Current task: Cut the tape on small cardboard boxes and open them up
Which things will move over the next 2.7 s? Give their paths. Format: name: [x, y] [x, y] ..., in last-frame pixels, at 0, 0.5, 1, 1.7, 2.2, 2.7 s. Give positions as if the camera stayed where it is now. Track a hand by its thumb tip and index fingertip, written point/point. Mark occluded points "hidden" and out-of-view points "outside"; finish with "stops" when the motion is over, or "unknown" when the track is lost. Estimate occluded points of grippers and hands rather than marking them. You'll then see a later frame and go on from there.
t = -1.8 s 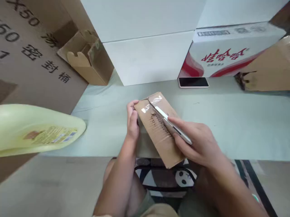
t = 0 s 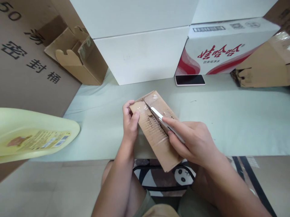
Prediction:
small brown cardboard box: [157, 130] [158, 131] [158, 134] [158, 136] [156, 136] [156, 134]
white utility knife: [165, 122] [172, 127] [186, 98] [166, 112] [163, 111] [163, 111]
left hand: [138, 112]/[133, 103] [138, 112]/[134, 103] [132, 112]/[131, 102] [130, 112]/[134, 105] [131, 114]/[129, 110] [126, 114]/[126, 110]
right hand: [172, 130]/[163, 121] [178, 133]/[165, 126] [189, 115]/[181, 106] [188, 138]/[174, 118] [180, 160]/[174, 133] [185, 141]/[178, 126]

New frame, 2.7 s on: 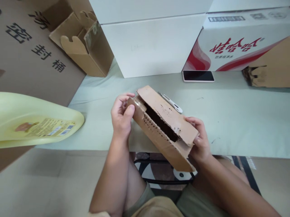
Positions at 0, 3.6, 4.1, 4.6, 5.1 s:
small brown cardboard box: [162, 128] [178, 98] [170, 114] [163, 109] [160, 100]
left hand: [134, 105]/[133, 102] [137, 108]/[140, 111] [138, 104]/[138, 104] unknown
right hand: [192, 137]/[185, 121] [207, 111]/[199, 114] [207, 112]/[195, 111] [210, 109]/[203, 112] [195, 117]/[187, 116]

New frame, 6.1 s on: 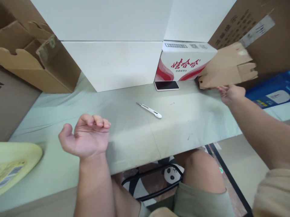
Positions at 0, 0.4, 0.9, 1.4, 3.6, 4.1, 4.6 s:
small brown cardboard box: [227, 66] [215, 79] stops
small brown cardboard box with notched flaps: [37, 63] [37, 63] [37, 63] hidden [126, 135] [131, 133] [139, 129]
left hand: [63, 119]/[90, 126] [53, 126]/[82, 129] outside/[42, 141] outside/[23, 140] [80, 123]/[103, 125] [81, 122]/[106, 124] [74, 116]/[111, 122]
right hand: [224, 87]/[225, 84] [204, 93]/[205, 92] [95, 86]/[89, 85] unknown

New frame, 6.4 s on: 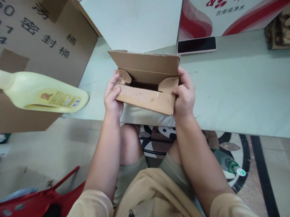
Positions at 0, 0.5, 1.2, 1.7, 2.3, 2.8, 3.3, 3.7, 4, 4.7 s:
white utility knife: hidden hidden [165, 75] [165, 75] [165, 75] [165, 75] [160, 87] [176, 59] [219, 73] [185, 78]
small brown cardboard box with notched flaps: [146, 84] [158, 89] [163, 100] [147, 81] [137, 83] [128, 96] [131, 95] [139, 92] [160, 86] [153, 87]
left hand: [119, 87]/[119, 76] [129, 93]/[128, 80] [142, 100]/[136, 84] [112, 95]/[115, 86] [121, 102]/[134, 102] [113, 113]/[108, 98] [121, 112]/[126, 100] [132, 109]/[134, 97] [164, 115]/[158, 95] [159, 118]/[144, 94]
right hand: [171, 82]/[168, 66] [185, 81]/[181, 74] [191, 99]/[192, 91] [187, 91]/[173, 91] [168, 114]/[160, 91] [154, 99]/[150, 90] [166, 92]/[164, 90] [178, 82]/[177, 72] [204, 80]/[200, 75] [177, 86]/[175, 78]

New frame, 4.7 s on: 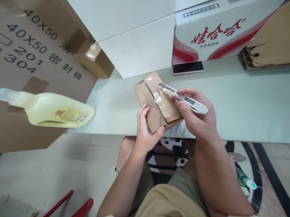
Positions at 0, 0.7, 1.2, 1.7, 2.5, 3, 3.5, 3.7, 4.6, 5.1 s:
white utility knife: [184, 99] [199, 92] [189, 97] [247, 109] [232, 99] [236, 100] [233, 101] [237, 101] [239, 92] [192, 101]
small brown cardboard box with notched flaps: [158, 102] [150, 100] [152, 99] [174, 104] [185, 115] [188, 117] [187, 117] [187, 117] [166, 109] [158, 108]
left hand: [165, 128]/[150, 108] [143, 118]/[133, 106] [132, 118]/[128, 112] [156, 125]/[158, 122] [166, 134]/[167, 132] [168, 135]/[170, 134] [170, 135]/[170, 134] [169, 135]/[169, 133] [137, 117]/[130, 114] unknown
right hand: [178, 102]/[175, 95] [190, 97]/[187, 93] [178, 103]/[179, 97] [243, 98]/[216, 100] [221, 93]/[208, 93] [228, 92]/[210, 93] [222, 92]/[208, 95] [226, 93]/[211, 96] [221, 94]/[223, 85] [181, 109]/[183, 104]

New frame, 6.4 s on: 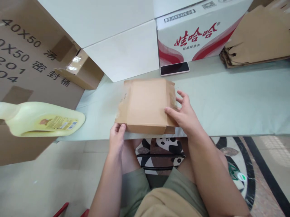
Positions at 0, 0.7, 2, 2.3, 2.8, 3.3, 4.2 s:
small brown cardboard box with notched flaps: [147, 106] [145, 101] [123, 116] [129, 118] [136, 110] [131, 87] [268, 17]
left hand: [121, 123]/[122, 122] [121, 123]/[118, 131] [91, 126]/[103, 123] [91, 127]/[102, 123] [114, 126]/[110, 119] [114, 129]/[120, 125] [243, 74]/[214, 67]
right hand: [165, 107]/[176, 91] [160, 111]/[161, 108] [167, 106]/[167, 102] [165, 104]/[161, 104] [168, 101]/[165, 100] [165, 108]/[165, 117] [252, 94]/[240, 93]

